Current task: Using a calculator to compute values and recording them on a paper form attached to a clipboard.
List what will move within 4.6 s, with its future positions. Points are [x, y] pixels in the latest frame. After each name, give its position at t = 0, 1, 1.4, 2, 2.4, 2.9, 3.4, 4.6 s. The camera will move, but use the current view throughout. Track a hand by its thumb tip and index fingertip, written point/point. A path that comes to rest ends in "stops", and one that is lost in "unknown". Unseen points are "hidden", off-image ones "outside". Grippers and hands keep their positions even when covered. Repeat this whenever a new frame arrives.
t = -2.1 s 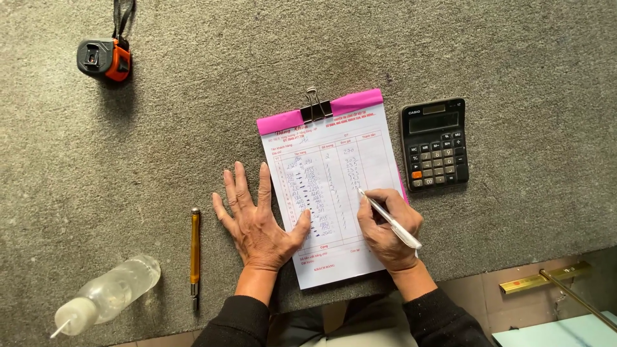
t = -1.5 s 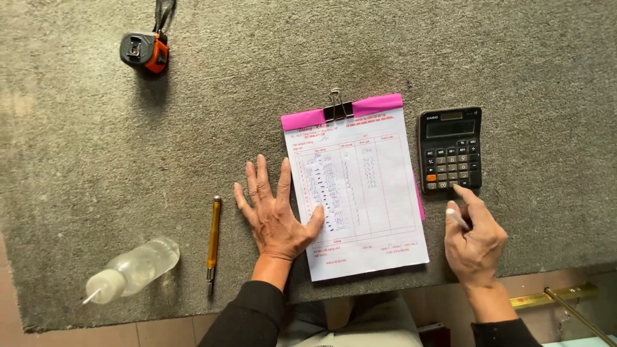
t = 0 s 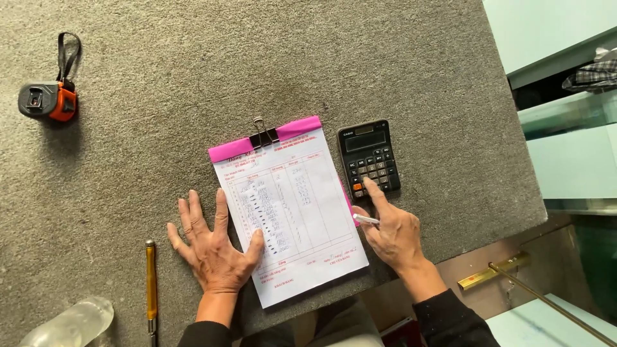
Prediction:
white ballpoint pen: [366, 220] [391, 214] [381, 212] [368, 237] [390, 197] [397, 216] [378, 238] [338, 234]
right hand: [356, 214]/[370, 179] [386, 202]/[399, 180] [374, 199]/[383, 177] [356, 223]/[362, 200] [382, 190]/[395, 165] [390, 203]/[397, 182] [363, 221]/[351, 211] [313, 215]/[317, 213]

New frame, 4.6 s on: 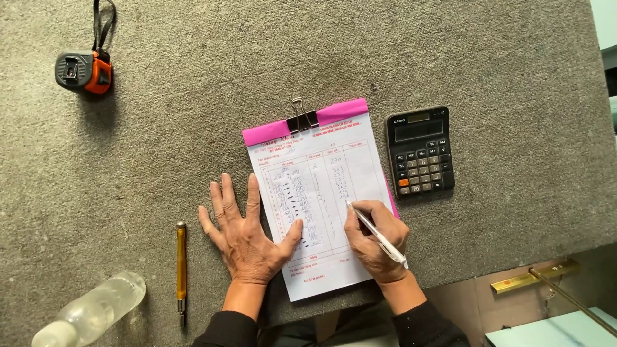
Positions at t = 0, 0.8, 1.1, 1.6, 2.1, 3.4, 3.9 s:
white ballpoint pen: [377, 233] [382, 234] [390, 232] [479, 249] [476, 214] [466, 208] [469, 208]
left hand: [301, 223]/[252, 176] [301, 222]/[252, 176] [302, 222]/[248, 177] [304, 233]/[259, 202] [316, 247]/[268, 221] [348, 265]/[300, 226] [344, 261]/[301, 225]
right hand: [350, 210]/[355, 208] [356, 209]/[359, 208] [359, 210]/[361, 205] [467, 240]/[457, 225] [473, 212]/[474, 208] [461, 205]/[464, 208] [462, 203]/[466, 208]

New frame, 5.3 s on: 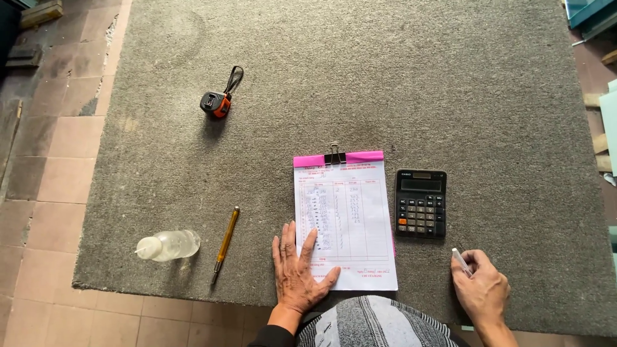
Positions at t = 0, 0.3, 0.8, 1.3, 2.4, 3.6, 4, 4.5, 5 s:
white ballpoint pen: [463, 263] [463, 263] [463, 264] [462, 264] [450, 245] [424, 263] [409, 264] [406, 260] [425, 269]
right hand: [456, 256]/[461, 265] [455, 256]/[460, 266] [457, 257]/[462, 268] [458, 258]/[461, 267] [447, 244]/[453, 234] [420, 252]/[418, 230] [404, 254]/[405, 228] [401, 254]/[403, 224] [418, 260]/[423, 234]

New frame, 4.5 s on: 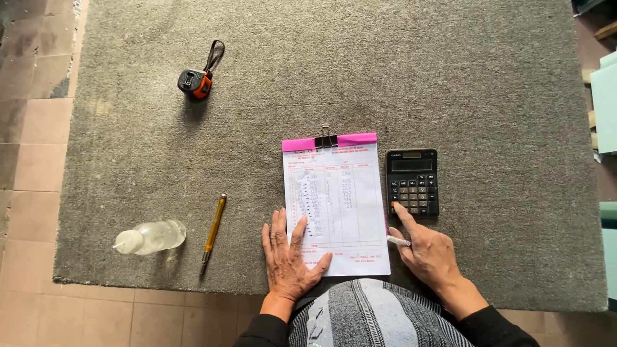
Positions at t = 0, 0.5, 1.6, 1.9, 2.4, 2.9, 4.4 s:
white ballpoint pen: [399, 241] [418, 250] [433, 238] [435, 240] [435, 239] [433, 240] [406, 237]
right hand: [393, 235]/[396, 205] [411, 241]/[416, 215] [429, 236]/[445, 210] [431, 237]/[445, 211] [434, 235]/[443, 213] [429, 237]/[444, 213] [399, 229]/[406, 202]

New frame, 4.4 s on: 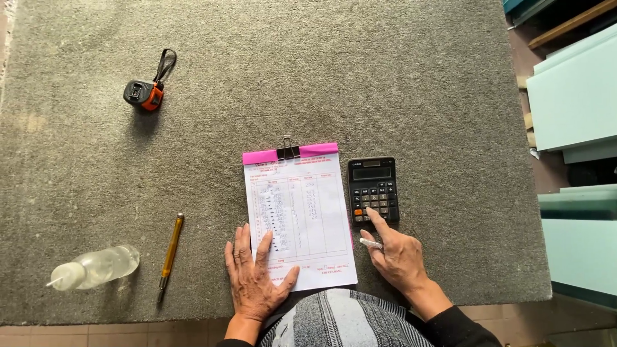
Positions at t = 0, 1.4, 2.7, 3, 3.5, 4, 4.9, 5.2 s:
white ballpoint pen: [372, 244] [397, 237] [381, 234] [372, 231] [398, 237] stops
left hand: [297, 268]/[270, 234] [297, 268]/[281, 234] stops
right hand: [365, 236]/[370, 209] [388, 231]/[399, 207] [373, 228]/[381, 203] [365, 228]/[370, 198] [388, 234]/[403, 209] stops

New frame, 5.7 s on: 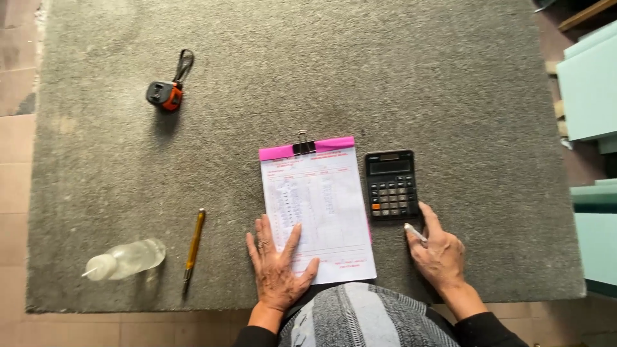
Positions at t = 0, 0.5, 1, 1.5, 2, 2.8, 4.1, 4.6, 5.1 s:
white ballpoint pen: [416, 233] [418, 234] [417, 233] [415, 233] [407, 222] [413, 237] [348, 248] stops
left hand: [318, 261]/[299, 226] [318, 260]/[301, 226] [318, 259]/[302, 227] [316, 260]/[295, 225] [313, 258]/[280, 221] [275, 223]/[245, 196] [270, 217]/[246, 195] [273, 219]/[247, 194] [274, 220]/[247, 195]
right hand: [412, 231]/[422, 203] [412, 228]/[424, 204] [412, 228]/[425, 204] [411, 230]/[420, 204] [399, 218]/[410, 189] [410, 228]/[412, 208] [335, 227]/[334, 227] stops

